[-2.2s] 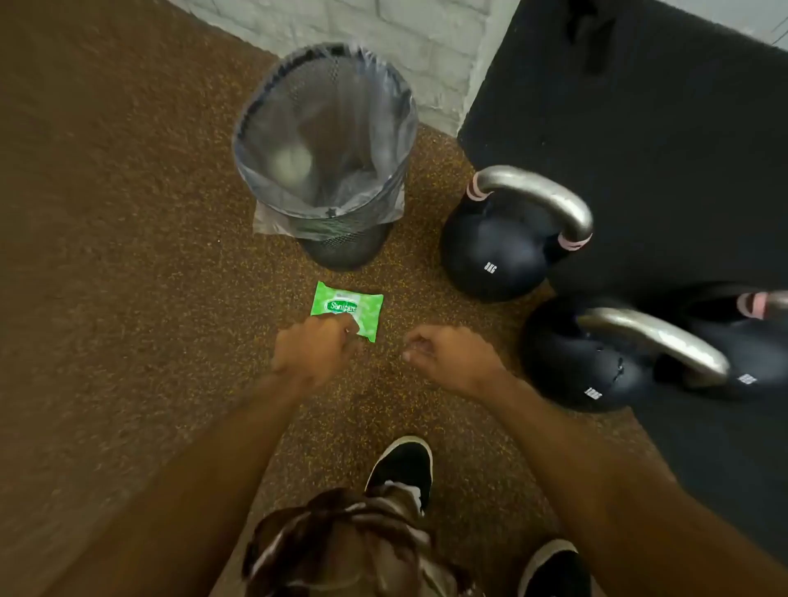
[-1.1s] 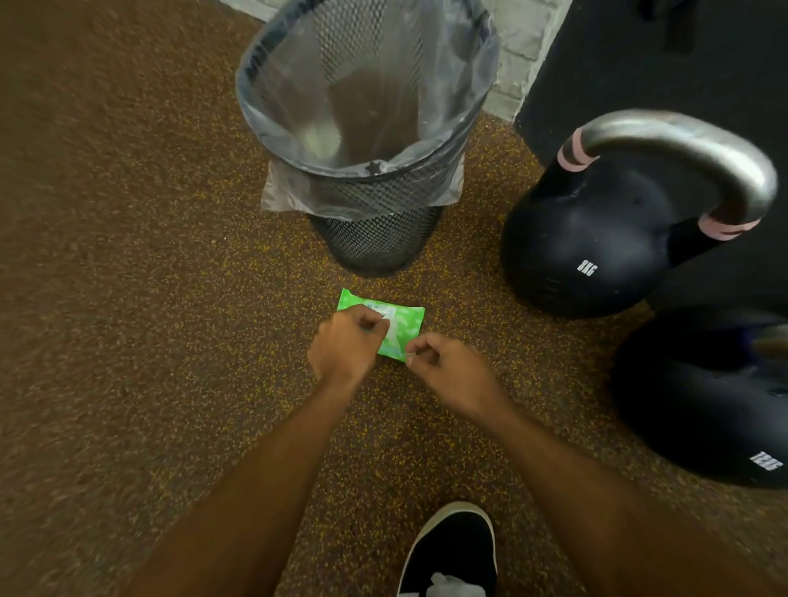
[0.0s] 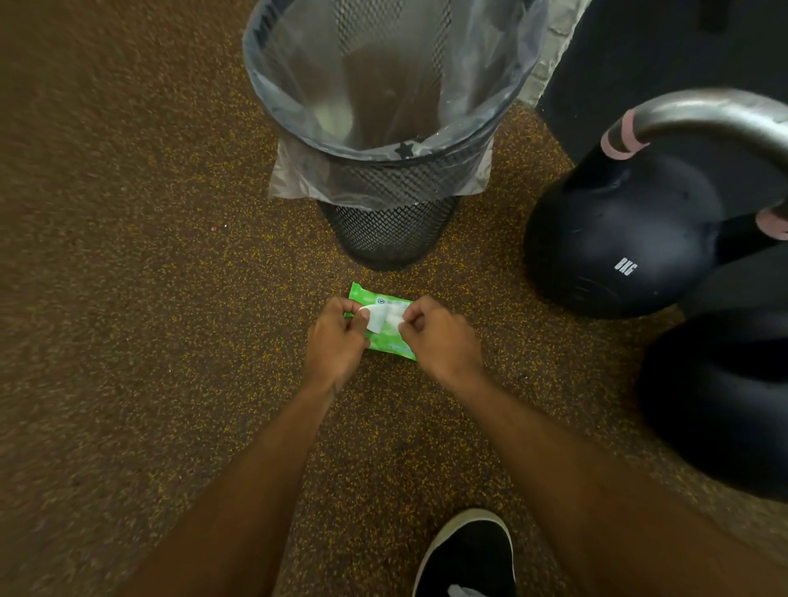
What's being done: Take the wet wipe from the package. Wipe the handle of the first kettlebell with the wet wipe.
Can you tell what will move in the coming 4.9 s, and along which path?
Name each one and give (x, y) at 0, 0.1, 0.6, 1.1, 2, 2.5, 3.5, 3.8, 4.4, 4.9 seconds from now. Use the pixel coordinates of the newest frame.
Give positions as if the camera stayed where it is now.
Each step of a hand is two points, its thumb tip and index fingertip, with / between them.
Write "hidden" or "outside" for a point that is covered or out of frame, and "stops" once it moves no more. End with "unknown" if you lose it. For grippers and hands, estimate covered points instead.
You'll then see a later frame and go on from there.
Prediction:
green wet wipe package: (388, 322) (389, 323) (386, 321) (395, 327) (386, 330) (401, 324) (414, 346) stops
white wet wipe: (398, 316) (396, 320) (396, 316) (411, 317) (412, 304) (433, 301) (570, 341) outside hidden hidden
left hand: (363, 307)/(361, 314) (362, 307)/(361, 314) (361, 308)/(361, 314) (367, 305)/(364, 311) (368, 317)/(372, 306) (403, 337)/(409, 290) (534, 369)/(535, 332) outside unknown
right hand: (402, 322)/(405, 317) (398, 333)/(394, 312) (401, 319)/(401, 307) (418, 318)/(407, 306) (403, 312)/(404, 297) (424, 304)/(422, 296) (611, 336)/(592, 309) outside unknown

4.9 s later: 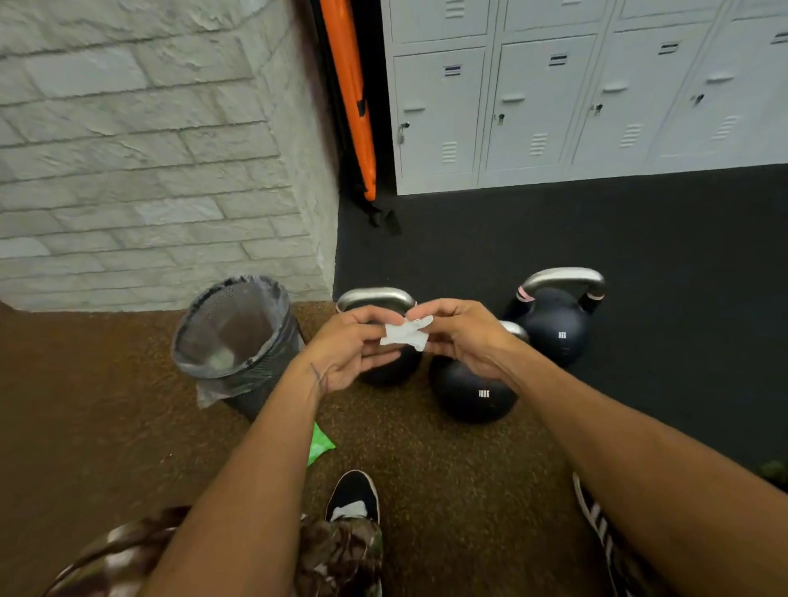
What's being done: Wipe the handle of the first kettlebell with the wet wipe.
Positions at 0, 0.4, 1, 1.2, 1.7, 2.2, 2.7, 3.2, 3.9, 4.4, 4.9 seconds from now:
white wet wipe: (408, 332) (437, 325) (449, 319) (455, 323) (445, 317) (438, 343) (428, 342) (432, 341) stops
left hand: (393, 332)/(403, 322) (431, 324)/(423, 311) (443, 314)/(436, 299) (448, 318)/(439, 299) (432, 350)/(423, 327) (440, 362)/(422, 333) (439, 362)/(413, 329) (439, 361)/(416, 325) (453, 387)/(433, 347) stops
right hand: (416, 323)/(408, 316) (445, 320)/(436, 312) (453, 319)/(449, 310) (443, 339)/(452, 314) (455, 313)/(444, 312) (449, 356)/(439, 349) (428, 342)/(440, 345) (440, 349)/(438, 338) (448, 377)/(437, 335) (455, 379)/(438, 341) (442, 375)/(433, 340)

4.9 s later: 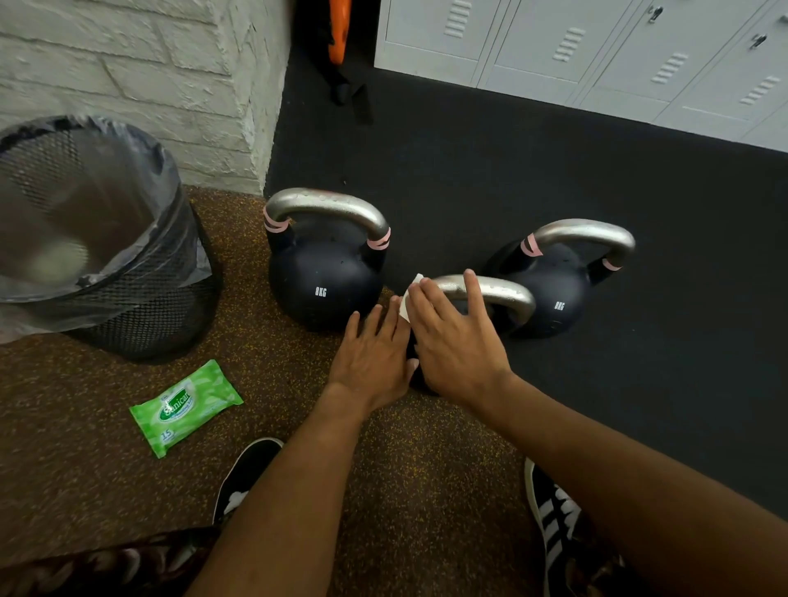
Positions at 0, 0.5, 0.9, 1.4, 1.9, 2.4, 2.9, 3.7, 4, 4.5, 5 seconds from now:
white wet wipe: (412, 297) (410, 289) (412, 289) (418, 287) (424, 290) (443, 288) (445, 290) (429, 284) (446, 275) (451, 276) (454, 280)
left hand: (418, 358)/(408, 303) (418, 357)/(404, 303) (418, 354)/(405, 299) (418, 353)/(404, 298) (414, 351)/(405, 298) (414, 327)/(406, 294) (410, 326)/(409, 285) (419, 328)/(414, 288) (421, 319)/(417, 276) stops
right hand: (414, 346)/(408, 292) (394, 293)/(421, 295) (406, 294)/(423, 288) (419, 306)/(425, 275) (419, 330)/(420, 278) (444, 341)/(445, 286) (448, 344)/(448, 287) (425, 311)/(431, 268) (439, 304)/(450, 283) (447, 289)/(441, 271) (455, 305)/(452, 264)

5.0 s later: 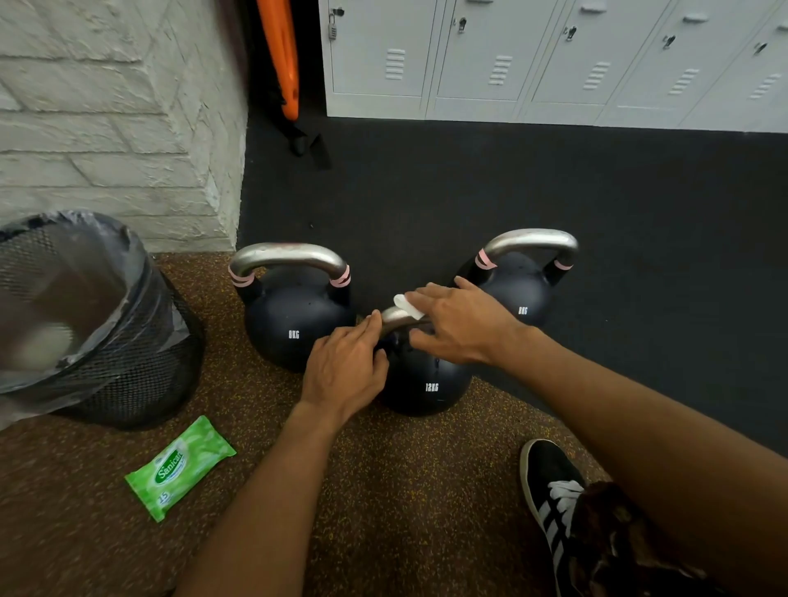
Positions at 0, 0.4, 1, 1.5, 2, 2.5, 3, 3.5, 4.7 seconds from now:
white wet wipe: (408, 305) (416, 318) (413, 316) (416, 305) (412, 300) (446, 303) (439, 307) (451, 303) (470, 300)
left hand: (383, 346)/(375, 305) (392, 353)/(380, 303) (388, 345)/(381, 301) (398, 344)/(392, 302) (388, 328)/(386, 288) (429, 334)/(437, 293) (416, 347)/(429, 303) (436, 315)/(445, 292) (451, 306)/(469, 295)
right hand: (410, 328)/(405, 291) (416, 372)/(423, 319) (406, 375)/(413, 318) (406, 362)/(415, 310) (397, 348)/(405, 298) (457, 333)/(443, 289) (493, 341)/(503, 300) (478, 329)/(484, 301) (483, 332)/(489, 307)

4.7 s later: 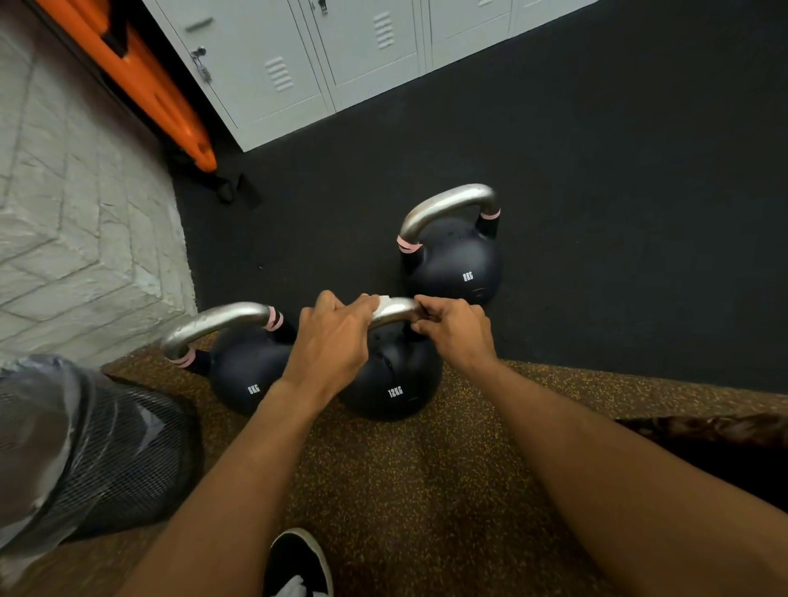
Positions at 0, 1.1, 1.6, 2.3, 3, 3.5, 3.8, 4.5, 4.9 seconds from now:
white wet wipe: (379, 304) (411, 302) (404, 310) (408, 299) (429, 307) (413, 303) (416, 303) (420, 301) (430, 308)
left hand: (361, 318)/(379, 298) (411, 341)/(407, 290) (394, 358)/(393, 304) (414, 347)/(398, 294) (430, 349)/(433, 296) (406, 328)/(402, 296) (410, 326)/(406, 293) (426, 298)/(415, 311) (434, 300)/(421, 313)
right hand: (417, 323)/(418, 294) (421, 327)/(423, 293) (436, 333)/(440, 295) (433, 325)/(430, 303) (431, 320)/(431, 299) (420, 326)/(419, 289) (423, 341)/(426, 292) (435, 347)/(431, 302) (441, 352)/(428, 308)

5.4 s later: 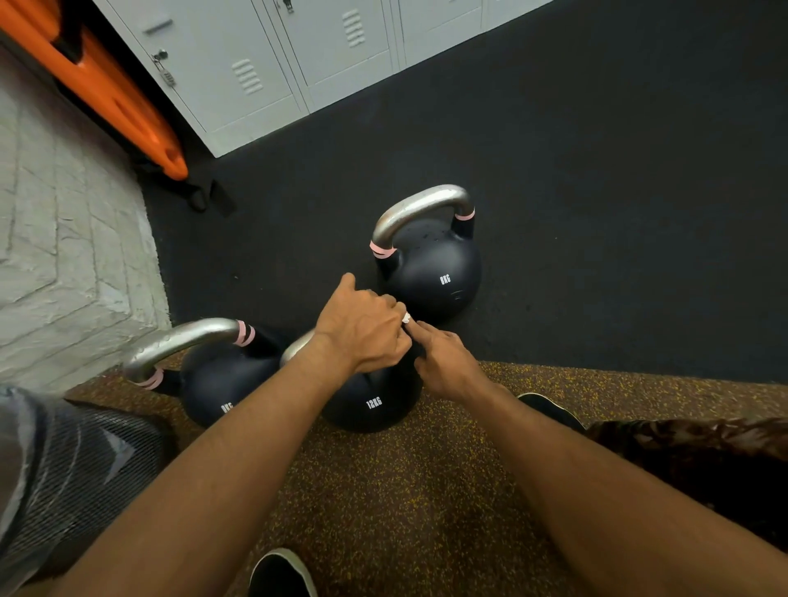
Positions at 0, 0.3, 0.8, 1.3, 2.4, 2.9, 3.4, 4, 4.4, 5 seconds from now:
white wet wipe: (405, 318) (397, 318) (400, 308) (384, 320) (379, 329) (380, 306) (378, 316) (377, 323) stops
left hand: (405, 323)/(380, 327) (407, 343)/(384, 324) (394, 350)/(400, 303) (366, 373)/(355, 332) (345, 356)/(353, 322) (346, 357)/(350, 325) stops
right hand: (419, 361)/(403, 314) (415, 361)/(399, 308) (418, 341)/(409, 295) (396, 347)/(398, 298) (365, 372)/(390, 312) (396, 315)/(370, 308) (402, 331)/(381, 295) (359, 354)/(379, 304) (369, 363)/(390, 315) (377, 360)/(386, 313)

